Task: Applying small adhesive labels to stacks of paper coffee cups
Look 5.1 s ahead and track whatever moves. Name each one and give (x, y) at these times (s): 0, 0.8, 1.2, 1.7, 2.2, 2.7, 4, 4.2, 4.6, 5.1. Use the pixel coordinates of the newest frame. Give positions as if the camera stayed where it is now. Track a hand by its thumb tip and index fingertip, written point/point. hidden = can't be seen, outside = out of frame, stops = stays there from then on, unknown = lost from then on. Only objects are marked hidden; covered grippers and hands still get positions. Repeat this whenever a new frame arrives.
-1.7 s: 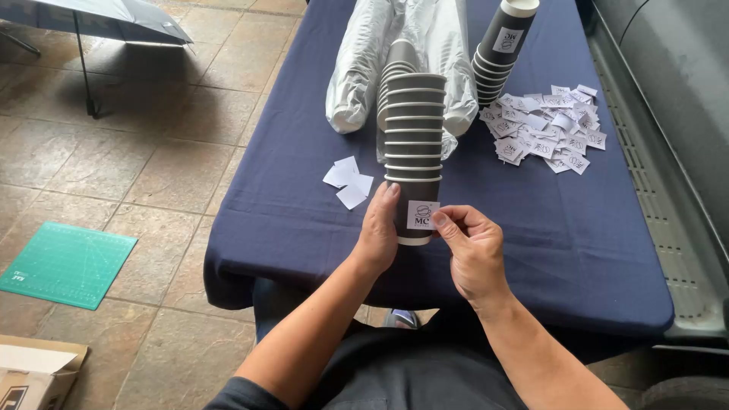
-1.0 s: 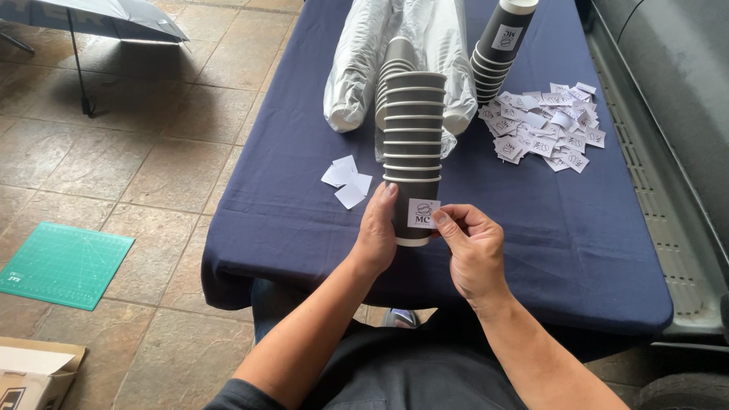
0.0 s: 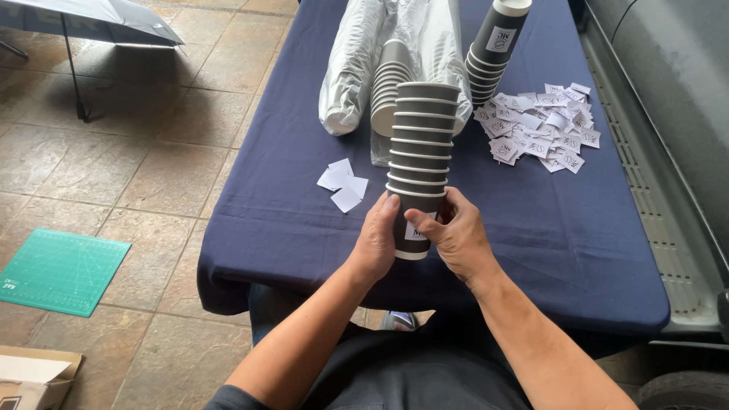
stack of dark paper cups: (419, 171) (424, 175) (471, 183) (429, 264) (425, 204) (417, 208) stops
dark paper cup: (413, 225) (414, 231) (437, 263) (375, 136) (420, 135) (410, 146) stops
dark paper cup: hidden hidden (452, 216) (440, 316) (428, 258) (421, 245) stops
white MC logo sticker: (419, 225) (417, 230) (441, 266) (385, 130) hidden hidden hidden hidden hidden hidden
white MC logo sticker: hidden hidden hidden hidden hidden (568, 158) (446, 165) (443, 174) stops
left hand: (399, 188)/(418, 185) (402, 196)/(422, 202) (452, 272)/(444, 246) (383, 114)/(383, 117) (444, 160)/(386, 104) (415, 156)/(387, 147) (426, 171)/(427, 175) (428, 179)/(427, 182) (435, 185)/(433, 183) (434, 186)/(432, 182)
right hand: (402, 215)/(422, 196) (443, 188)/(440, 193) (453, 185)/(463, 157) (424, 280)/(413, 228) (407, 221)/(412, 181) (562, 161)/(578, 153) (427, 186)/(435, 174) (429, 186)/(434, 179) stops

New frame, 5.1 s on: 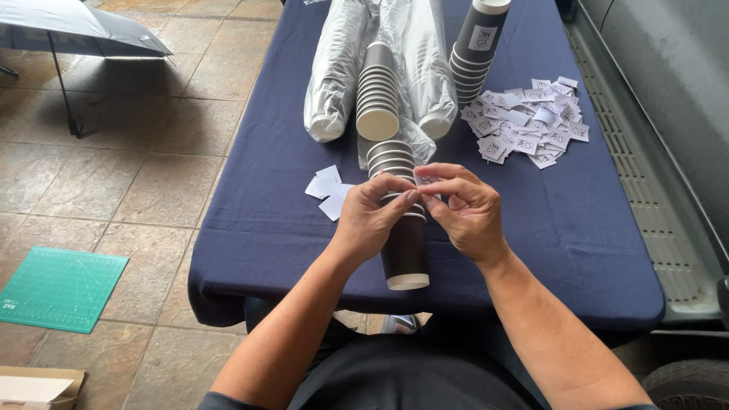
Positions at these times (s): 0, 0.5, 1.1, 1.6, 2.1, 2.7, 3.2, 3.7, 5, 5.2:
stack of dark paper cups: (399, 216) (399, 216) (399, 216) (399, 216) (399, 216) (399, 216) (399, 216) (399, 217) (393, 171) (391, 176)
dark paper cup: (390, 151) (390, 151) (390, 151) (390, 151) (390, 151) (390, 151) (390, 151) (389, 154) (383, 94) (388, 102)
dark paper cup: (404, 252) (404, 252) (404, 252) (404, 252) (404, 252) (404, 252) (404, 252) (405, 253) (399, 227) (392, 229)
white MC logo sticker: (427, 181) (424, 181) (424, 181) (418, 182) (431, 179) (440, 165) (419, 188) (433, 150) (492, 162) (451, 205)
white sticker backing paper: hidden hidden hidden hidden (398, 186) (329, 179) stops
left hand: (417, 193)/(416, 188) (416, 193)/(415, 189) (416, 193)/(413, 190) (412, 196)/(412, 193) (378, 202)/(378, 195) (372, 203)/(382, 183) (411, 208)/(416, 193) (411, 210)/(365, 182) (400, 186)/(400, 165) (401, 193)/(385, 167)
right hand: (415, 197)/(417, 189) (415, 196)/(416, 190) (415, 197)/(415, 190) (410, 200)/(412, 188) (451, 177)/(448, 176) (453, 173)/(451, 173) (425, 186)/(427, 176) (435, 175)/(444, 158) (422, 232)/(489, 183) (472, 214)/(468, 212)

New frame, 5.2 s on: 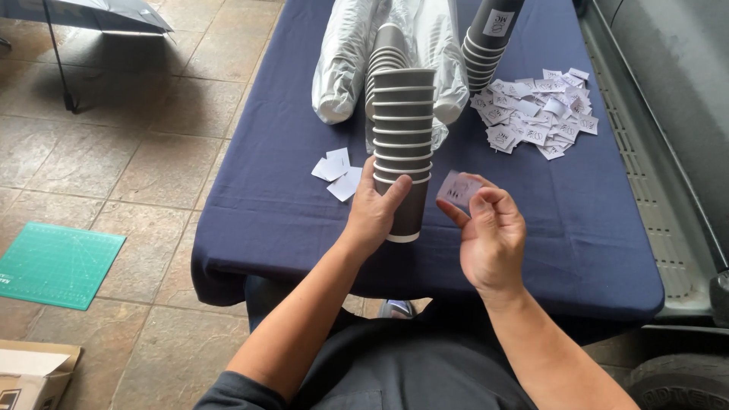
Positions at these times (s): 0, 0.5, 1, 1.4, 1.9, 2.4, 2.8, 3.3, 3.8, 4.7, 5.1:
stack of dark paper cups: (403, 155) (400, 155) (402, 156) (403, 157) (411, 164) (403, 162) (413, 165) (453, 159) (438, 234) (425, 174) (412, 190)
dark paper cup: (403, 80) (397, 82) (400, 83) (401, 83) (415, 89) (408, 87) (420, 90) (483, 89) (430, 161) hidden hidden
dark paper cup: (402, 210) (401, 210) (402, 211) (403, 213) (407, 221) (400, 218) (406, 221) (419, 230) (362, 133) (423, 101) (405, 121)
white MC logo sticker: (459, 189) (421, 213) (418, 211) (418, 210) (416, 220) (405, 215) (411, 219) (429, 233) (370, 129) hidden hidden
left hand: (409, 176)/(393, 150) (395, 170)/(387, 151) (397, 170)/(391, 151) (397, 171)/(391, 153) (399, 178)/(405, 159) (382, 169)/(405, 158) (395, 173)/(411, 162) (446, 240)/(424, 166) (359, 105)/(343, 109) (410, 123)/(396, 86) (426, 156)/(378, 132)
right hand: (480, 199)/(476, 197) (436, 212)/(435, 220) (431, 211)/(430, 218) (429, 209)/(428, 215) (409, 203)/(429, 180) (400, 230)/(419, 179) (426, 179)/(427, 181) (430, 164)/(454, 132) (436, 244)/(422, 202) (404, 190)/(412, 157) (493, 135)/(512, 129)

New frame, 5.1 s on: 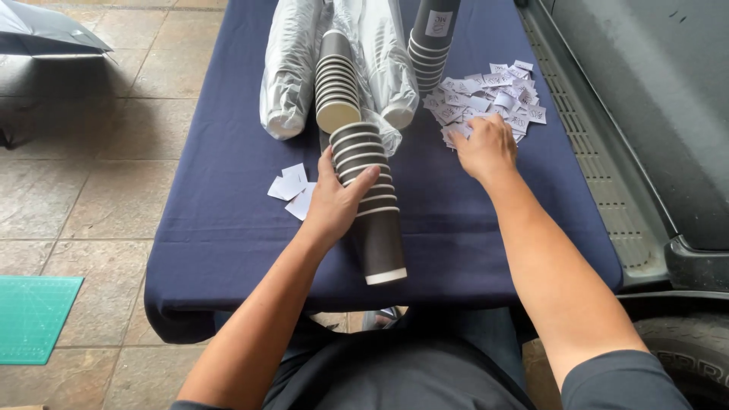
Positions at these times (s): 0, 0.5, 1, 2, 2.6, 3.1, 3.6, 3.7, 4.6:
white MC logo sticker: hidden (474, 126) (462, 122) (370, 161) (371, 159) (377, 156) stops
left hand: (382, 166)/(333, 144) (361, 168)/(328, 148) (341, 168)/(340, 158) (361, 164)/(358, 173) (373, 172)/(371, 172) stops
right hand: (450, 133)/(469, 126) (469, 133)/(474, 120) (463, 126)/(470, 104) (370, 181)/(364, 170) (373, 172)/(373, 168) stops

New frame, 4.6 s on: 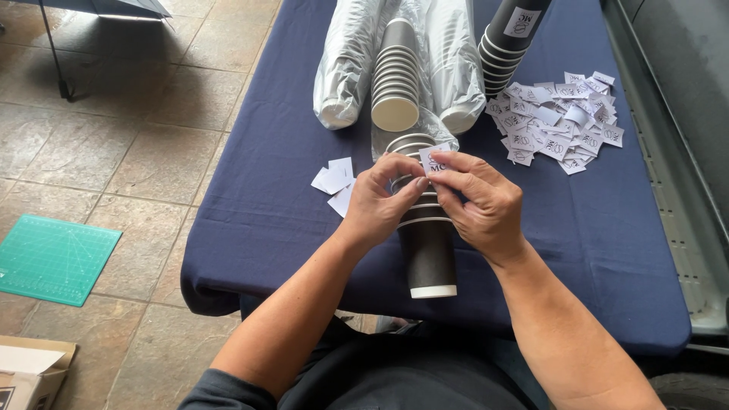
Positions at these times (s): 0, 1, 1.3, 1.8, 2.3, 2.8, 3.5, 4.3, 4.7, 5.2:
stack of dark paper cups: (423, 216) (423, 216) (423, 216) (423, 216) (423, 216) (415, 204) (445, 167) (436, 166) (442, 160) (429, 164)
dark paper cup: (410, 143) (410, 143) (410, 143) (410, 143) (410, 143) (421, 125) (472, 109) (448, 82) (459, 72) (435, 81)
white MC logo sticker: (436, 161) (447, 164) (466, 145) (441, 162) (440, 176) (479, 157) (527, 145) (548, 146) (525, 141) (485, 183)
white sticker backing paper: hidden (416, 168) (343, 170) (344, 184) stops
left hand: (427, 180)/(424, 175) (392, 183)/(394, 181) (332, 194)/(333, 188) (435, 187)/(441, 165) (418, 193)/(422, 178) (439, 222)/(403, 190) (457, 230)/(402, 155) (434, 202)/(404, 159) (442, 195)/(437, 182) (435, 196)/(428, 188)
right hand: (429, 176)/(430, 175) (468, 160)/(463, 164) (487, 150)/(487, 150) (439, 183)/(439, 178) (446, 172)/(451, 169) (465, 207)/(484, 170) (502, 205)/(528, 161) (505, 212)/(545, 163) (508, 207)/(531, 159) (506, 201)/(504, 192)

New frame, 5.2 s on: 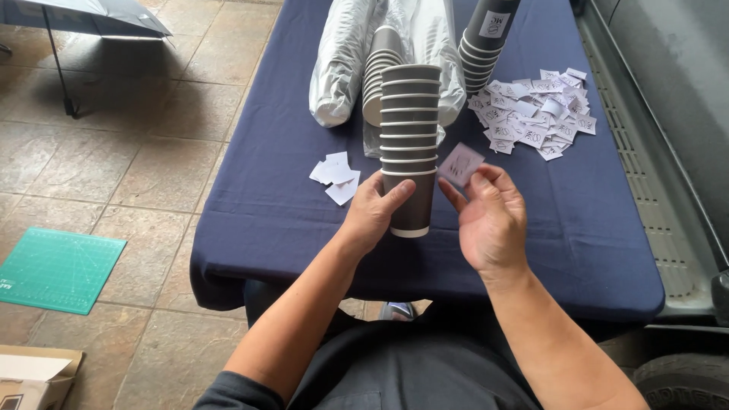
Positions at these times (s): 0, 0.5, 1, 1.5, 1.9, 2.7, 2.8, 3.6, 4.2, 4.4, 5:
dark paper cup: (411, 75) (413, 78) (416, 78) (419, 80) (416, 79) (417, 78) (420, 79) (414, 77) (417, 77) (420, 77) (435, 88)
white MC logo sticker: (460, 164) (426, 210) (420, 209) (420, 209) (418, 209) (418, 211) (418, 211) (419, 210) (416, 210) (412, 212) (414, 219)
left hand: (417, 179)/(412, 174) (410, 177)/(415, 175) (404, 175)/(414, 170) (404, 179)/(414, 171) (403, 178)/(414, 173) (406, 182)/(414, 174) (406, 183)/(412, 176) (399, 177)/(411, 173) (397, 177)/(414, 172) (394, 176)/(416, 171) (401, 183)/(416, 176)
right hand: (479, 180)/(477, 172) (436, 207)/(436, 210) (430, 207)/(430, 211) (426, 208)/(431, 212) (423, 203)/(431, 210) (425, 205)/(431, 213) (425, 205)/(430, 214) (425, 204)/(430, 215) (420, 205)/(428, 212) (415, 206)/(435, 195) (387, 238)/(417, 196)

